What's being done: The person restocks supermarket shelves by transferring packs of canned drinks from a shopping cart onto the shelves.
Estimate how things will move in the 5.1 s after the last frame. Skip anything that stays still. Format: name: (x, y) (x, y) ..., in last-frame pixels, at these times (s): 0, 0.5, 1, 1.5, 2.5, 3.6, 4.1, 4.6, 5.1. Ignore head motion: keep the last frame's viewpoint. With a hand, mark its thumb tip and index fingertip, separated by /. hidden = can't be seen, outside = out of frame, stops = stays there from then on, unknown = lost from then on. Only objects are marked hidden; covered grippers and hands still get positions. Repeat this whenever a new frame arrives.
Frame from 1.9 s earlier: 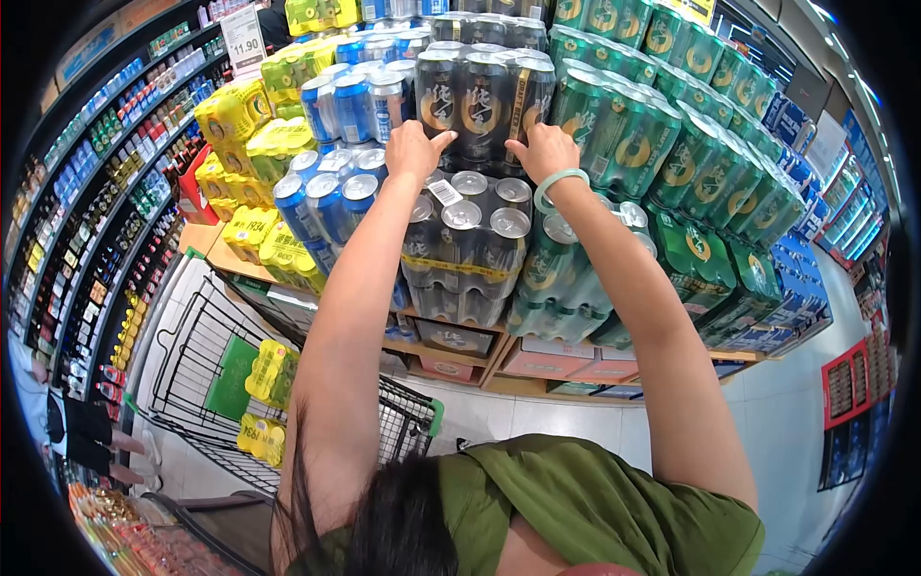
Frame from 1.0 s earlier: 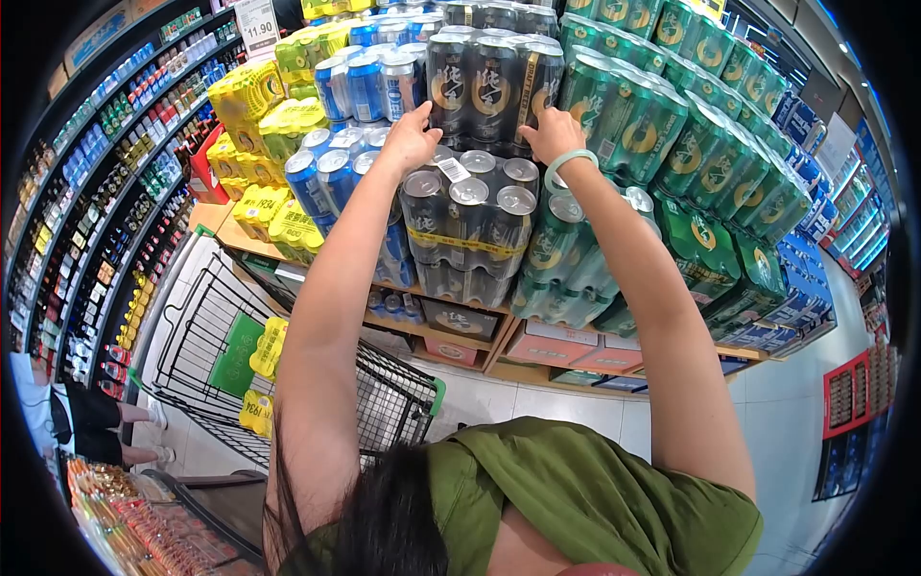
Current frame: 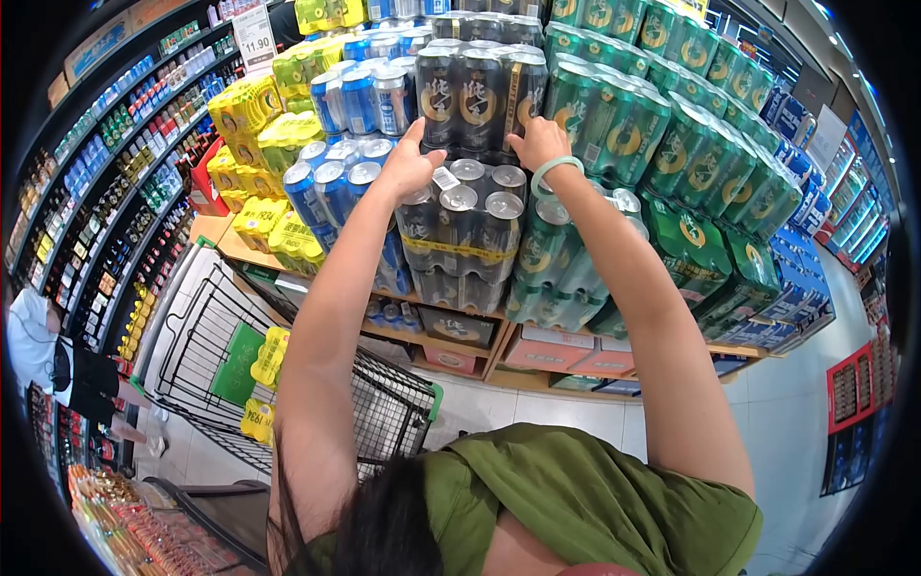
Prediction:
black wire shopping cart with green trim: (271, 377) (271, 377) (271, 377) (271, 377) (290, 411) (240, 420) (219, 394) (210, 368) (205, 375)
left hand: (442, 152)/(418, 119) (422, 175)/(408, 148) (367, 224)/(370, 203) (277, 438)/(267, 427) (310, 487)/(309, 485) (250, 474)/(253, 475) (227, 455)/(229, 458) (209, 438)/(213, 439) (196, 433)/(199, 434)
right hand: (512, 140)/(527, 139) (512, 139)/(530, 139) (525, 140)/(537, 155) (470, 369)/(475, 368) (420, 391)/(428, 380) (345, 386)/(350, 378) (306, 373)/(313, 365) (279, 357)/(285, 352) (261, 358)/(270, 348)

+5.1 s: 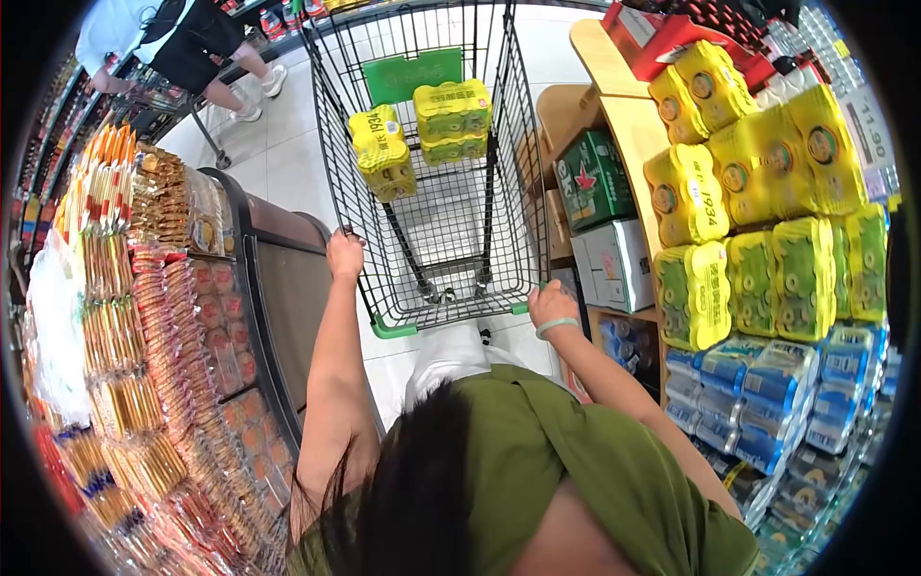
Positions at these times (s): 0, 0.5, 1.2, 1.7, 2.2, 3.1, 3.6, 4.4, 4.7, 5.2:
black wire shopping cart with green trim: (437, 194) (424, 160) (438, 144) stops
yellow-green pineapple beer six-pack: (452, 108) (452, 108) (451, 113) (453, 120) (454, 126) (561, 118) (709, 265) (710, 276) (712, 277) (716, 280)
left hand: (348, 234)/(350, 233) (346, 226)/(334, 226) (416, 123)/(412, 129) (409, 116)/(422, 119) (404, 124)/(415, 122) (514, 79)/(528, 85) (703, 199)/(706, 210) (714, 214)/(711, 224) stops
right hand: (533, 289)/(552, 293) (521, 261)/(543, 264) (476, 72)/(485, 79) (468, 79)/(480, 92) (469, 80)/(475, 91) (644, 102)/(662, 116) (768, 294)/(766, 305) (757, 308)/(756, 324) (759, 311)/(755, 330) (719, 335)/(750, 356)

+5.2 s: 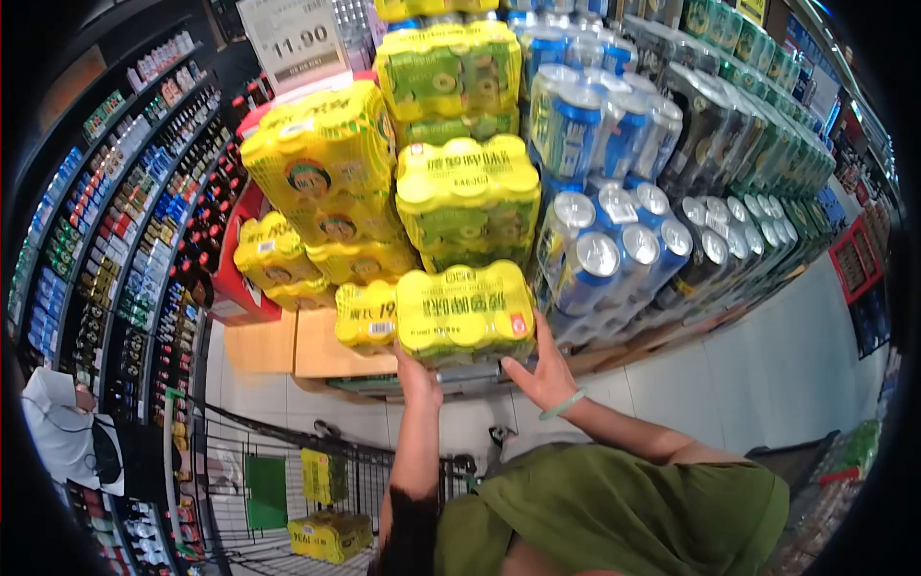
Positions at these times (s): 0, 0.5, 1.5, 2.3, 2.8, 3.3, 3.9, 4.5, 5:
yellow-green pineapple beer six-pack: (465, 311) (466, 312) hidden (486, 292) (484, 295) (478, 289) stops
right hand: (509, 362)/(541, 308) (497, 382)/(505, 361) (509, 359)/(510, 347) (508, 356)/(509, 345) (506, 354)/(506, 346) (476, 373)/(473, 372) (354, 506)/(357, 508) (307, 459)/(315, 447) (319, 459)/(328, 452)

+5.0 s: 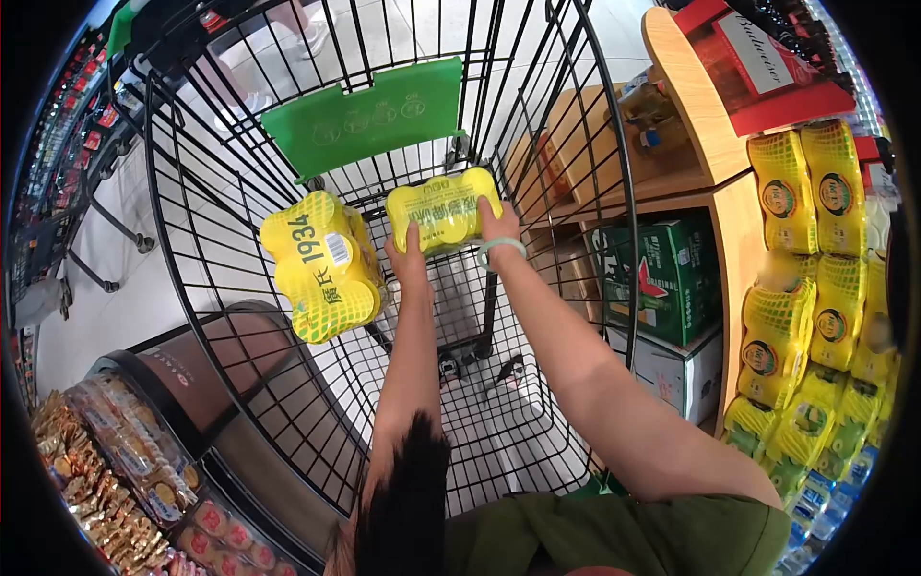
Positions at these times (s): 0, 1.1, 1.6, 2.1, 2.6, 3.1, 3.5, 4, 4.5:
yellow-green pineapple beer six-pack: (445, 210) (461, 264) (477, 296) (492, 349) (659, 484) hidden hidden hidden (835, 484)
left hand: (412, 222)/(398, 228) (427, 281)/(416, 272) (444, 309)/(420, 297) (450, 392)/(423, 353) outside/(585, 487) unknown
right hand: (481, 198)/(490, 204) (508, 255)/(514, 263) (536, 300)/(540, 305) (554, 366)/(560, 358) (654, 552)/(700, 479) unknown

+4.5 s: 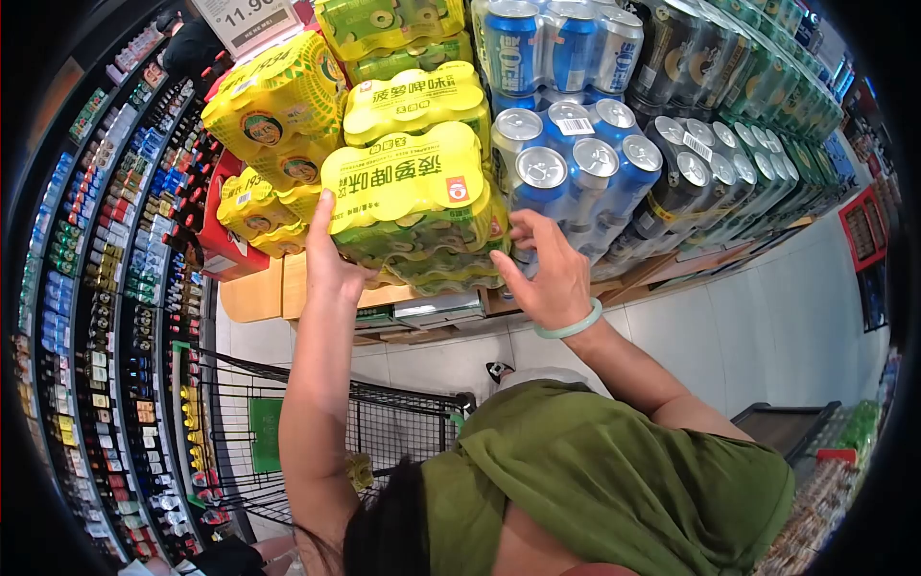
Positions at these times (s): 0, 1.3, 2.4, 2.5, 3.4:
yellow-green pineapple beer six-pack: (407, 190) (421, 183) (410, 186) (407, 190) (391, 206)
left hand: (326, 191)/(356, 190) (326, 191)/(363, 197) (312, 222)/(360, 203) (306, 227)/(356, 204) (347, 432)/(358, 416)
right hand: (501, 255)/(518, 220) (518, 222)/(524, 222) (517, 245)/(520, 241) (514, 247)/(516, 242) (416, 322)/(416, 318)

